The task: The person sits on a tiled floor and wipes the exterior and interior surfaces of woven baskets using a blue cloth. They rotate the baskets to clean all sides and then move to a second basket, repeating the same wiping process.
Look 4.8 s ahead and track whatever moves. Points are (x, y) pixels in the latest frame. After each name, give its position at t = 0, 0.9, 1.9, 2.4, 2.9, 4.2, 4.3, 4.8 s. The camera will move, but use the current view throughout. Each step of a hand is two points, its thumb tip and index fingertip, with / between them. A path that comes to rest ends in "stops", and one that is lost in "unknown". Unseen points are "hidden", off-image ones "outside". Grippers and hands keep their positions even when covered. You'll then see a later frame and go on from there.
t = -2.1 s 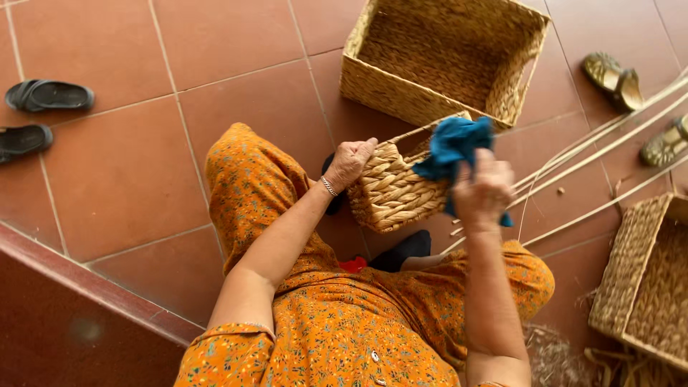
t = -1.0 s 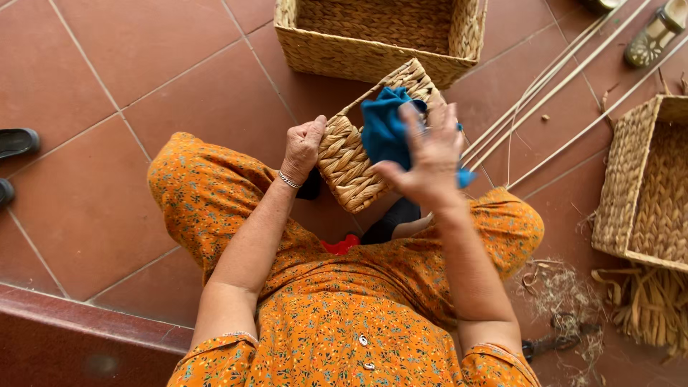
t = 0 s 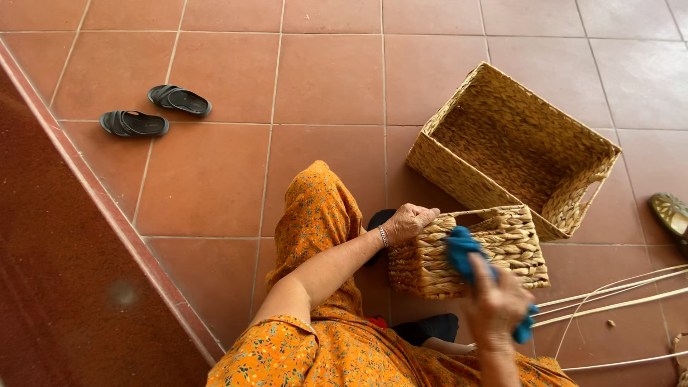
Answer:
small woven basket: (473, 252) (468, 239) (484, 250) (472, 264) (472, 266) (463, 250) (464, 252) (470, 248)
blue cloth: (473, 263) (532, 241) (484, 250) (443, 243) (434, 256) (530, 257) (504, 261) (513, 270)
left hand: (436, 212)/(436, 226) (432, 207)/(432, 223) (418, 195)/(435, 215) (410, 199)/(434, 214) (418, 212)/(424, 241) (428, 214)/(425, 232) (429, 214)/(425, 232) (433, 215)/(430, 230)
right hand: (475, 270)/(477, 251) (533, 258)/(551, 242) (451, 240)/(456, 218) (424, 247)/(429, 223) (428, 276)/(434, 253) (520, 265)/(534, 258) (496, 272)/(504, 266) (517, 281)/(536, 274)

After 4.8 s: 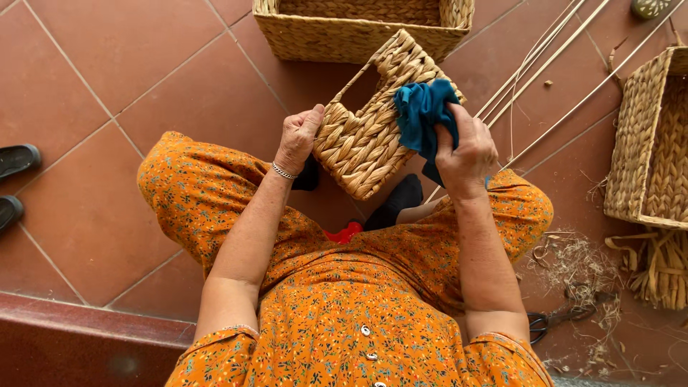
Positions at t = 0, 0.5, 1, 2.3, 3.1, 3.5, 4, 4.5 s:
small woven basket: (378, 116) (369, 128) (373, 141) (371, 120) (371, 114) (363, 131) (371, 116) (365, 116)
blue cloth: (426, 116) (441, 96) (474, 115) (312, 162) (311, 153) (438, 72) (324, 139) (364, 119)
left hand: (320, 106)/(329, 125) (358, 64)/(350, 68) (347, 107)/(348, 118) (291, 91)/(295, 113) (274, 88)/(296, 116) (303, 102)/(299, 124) (297, 98)/(297, 115) (291, 87)/(292, 109)
right hand: (435, 124)/(449, 107) (425, 124)/(458, 95) (488, 116)/(498, 101) (314, 188)/(304, 172) (315, 170)/(307, 161) (440, 76)/(455, 58) (360, 150)/(346, 137) (374, 147)/(368, 132)

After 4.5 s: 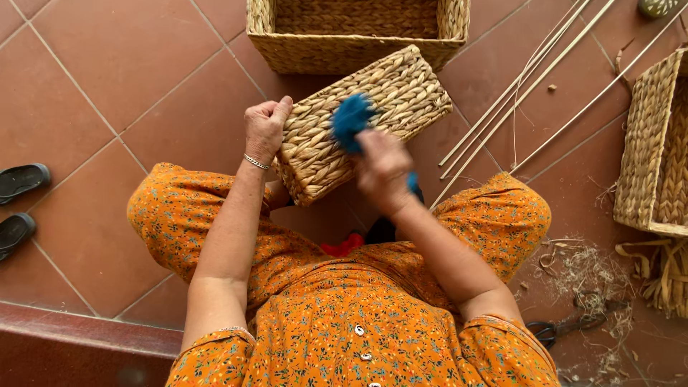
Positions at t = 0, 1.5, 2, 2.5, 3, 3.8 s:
small woven basket: (361, 124) (347, 114) (360, 138) (359, 138) (358, 139) (354, 155)
blue cloth: (357, 127) (451, 82) (393, 103) (426, 117) (317, 135) (417, 126)
left hand: (288, 99)/(289, 119) (246, 125)/(276, 122) (291, 128)/(280, 119) (291, 126)/(282, 119) (292, 128)/(283, 124) (299, 59)/(283, 44)
right hand: (368, 154)/(362, 140) (484, 80)/(483, 74) (377, 127)/(377, 107) (419, 131)/(422, 117) (311, 172)/(301, 154) (411, 143)/(422, 126)

